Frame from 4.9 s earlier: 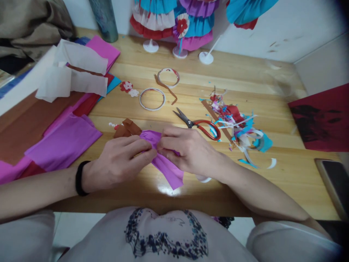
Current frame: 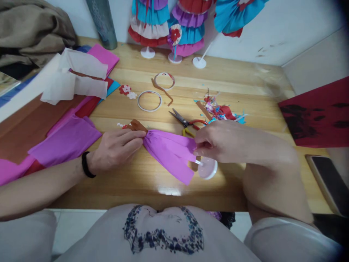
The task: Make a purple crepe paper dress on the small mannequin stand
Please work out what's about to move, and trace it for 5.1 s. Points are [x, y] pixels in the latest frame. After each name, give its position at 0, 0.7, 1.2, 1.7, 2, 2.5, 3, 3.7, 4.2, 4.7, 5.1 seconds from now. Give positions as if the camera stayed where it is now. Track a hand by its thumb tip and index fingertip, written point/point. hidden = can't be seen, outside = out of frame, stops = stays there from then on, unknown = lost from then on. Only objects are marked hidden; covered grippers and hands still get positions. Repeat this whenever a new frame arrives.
thin white tape roll: [149, 101] [149, 101] [149, 101] [149, 101] [174, 96] [187, 82] [181, 103] [181, 102] [182, 95] [189, 87] [191, 90]
left hand: [137, 142]/[142, 146] [129, 124]/[137, 122] [131, 107]/[135, 107] [139, 103]/[140, 108] [158, 91]/[157, 94] [167, 80]/[172, 77] [175, 96]/[172, 104] [172, 100]/[171, 106] [171, 95]/[172, 100] [179, 90]/[169, 94] [181, 95]/[170, 98]
right hand: [197, 149]/[207, 155] [189, 159]/[201, 165] [179, 131]/[191, 137] [178, 114]/[172, 110] [216, 61]/[181, 80] [199, 74]/[195, 90] [185, 93]/[192, 108] [186, 92]/[189, 105] [187, 84]/[186, 98] [220, 56]/[185, 92] [228, 57]/[188, 95]

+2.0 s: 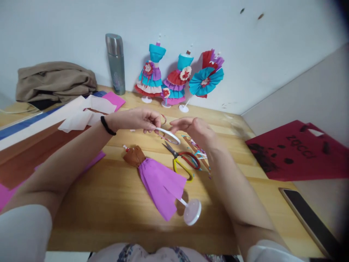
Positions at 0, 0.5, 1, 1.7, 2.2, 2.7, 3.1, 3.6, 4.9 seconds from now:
thin white tape roll: [167, 136] [176, 128] [172, 141] [172, 140] [173, 135] [177, 132] [178, 133] [176, 133] [162, 116]
scissors with red and yellow handles: [177, 156] [177, 156] [177, 156] [177, 156] [177, 156] [177, 156] [177, 156] [177, 156] [188, 142]
left hand: [157, 130]/[156, 132] [163, 123]/[166, 121] [168, 135]/[166, 139] [166, 137]/[165, 141] [165, 133]/[166, 136] [171, 131]/[164, 133] [173, 135]/[165, 135] [170, 132]/[164, 133] [159, 119]/[161, 122]
right hand: [191, 120]/[172, 125] [183, 123]/[182, 131] [175, 134]/[180, 144] [176, 133]/[178, 142] [176, 128]/[176, 136] [194, 116]/[175, 133] [199, 117]/[177, 134] [188, 121]/[178, 131] [188, 152]/[190, 145]

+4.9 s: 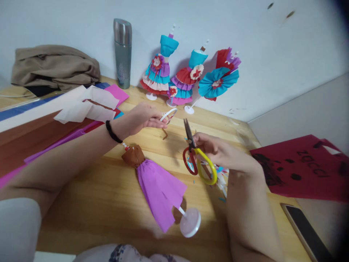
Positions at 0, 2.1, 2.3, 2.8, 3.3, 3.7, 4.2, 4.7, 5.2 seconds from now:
thin white tape roll: [168, 116] hidden [172, 115] [163, 110] [174, 121] [162, 125] [156, 134] stops
scissors with red and yellow handles: [193, 147] [180, 134] [178, 136] [188, 145] [170, 158] stops
right hand: [192, 158]/[195, 150] [190, 133]/[170, 140] [188, 134]/[169, 143] [184, 150]/[186, 154] [181, 151]/[184, 156] [178, 155]/[183, 162] [178, 142]/[179, 144] [178, 138]/[178, 135] [179, 139]/[180, 141]

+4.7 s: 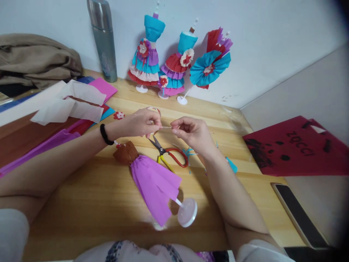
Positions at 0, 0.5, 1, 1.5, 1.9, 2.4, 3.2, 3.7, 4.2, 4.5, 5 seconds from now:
small mannequin with brown bodice and purple crepe skirt: [151, 180] [151, 180] [151, 180] [151, 180] [152, 181] [146, 183] [148, 150] [155, 152] [158, 156] stops
short thin strip of tape: [166, 127] [166, 130] [173, 130] [162, 157] [159, 153] [162, 157] [158, 181] [163, 166] [168, 153] [169, 151] [163, 155]
left hand: [157, 128]/[159, 132] [158, 130]/[159, 135] [151, 133]/[159, 130] unknown
right hand: [170, 131]/[170, 128] [171, 132]/[173, 134] [177, 131]/[183, 134] [172, 151]/[173, 148] [166, 152]/[168, 147] [167, 157]/[172, 154] [164, 175]/[170, 173] [172, 168]/[179, 167] [177, 149]/[181, 155] [175, 147]/[176, 152] [170, 150]/[172, 154]

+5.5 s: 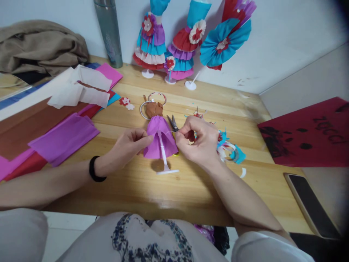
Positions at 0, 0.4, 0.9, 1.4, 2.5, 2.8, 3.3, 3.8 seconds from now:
short thin strip of tape: [171, 132] [168, 132] [163, 133] [162, 133] [162, 135] [162, 135] [161, 138] [161, 138]
left hand: [158, 138]/[146, 150] [156, 141]/[144, 151] [156, 142]/[143, 151] [156, 142]/[143, 151] [154, 144]/[142, 151] [155, 146]/[144, 152] [155, 152]/[144, 158] [161, 172]/[153, 182]
right hand: [181, 135]/[186, 142] [174, 136]/[177, 146] [169, 134]/[171, 145] [170, 136]/[172, 147] [169, 138]/[170, 144] [169, 139]/[171, 144] stops

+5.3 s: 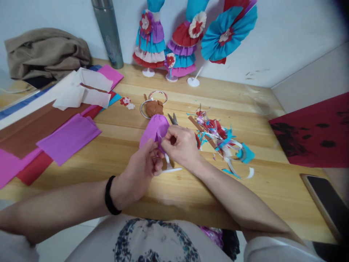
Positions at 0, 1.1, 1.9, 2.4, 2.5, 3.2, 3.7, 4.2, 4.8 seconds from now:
left hand: [155, 138]/[161, 147] [161, 139]/[162, 143] [162, 137]/[162, 144] [164, 140]/[162, 146] [165, 140]/[163, 145] [164, 139]/[163, 146] [164, 138]/[163, 145] [165, 140]/[164, 146] [165, 142]/[161, 146]

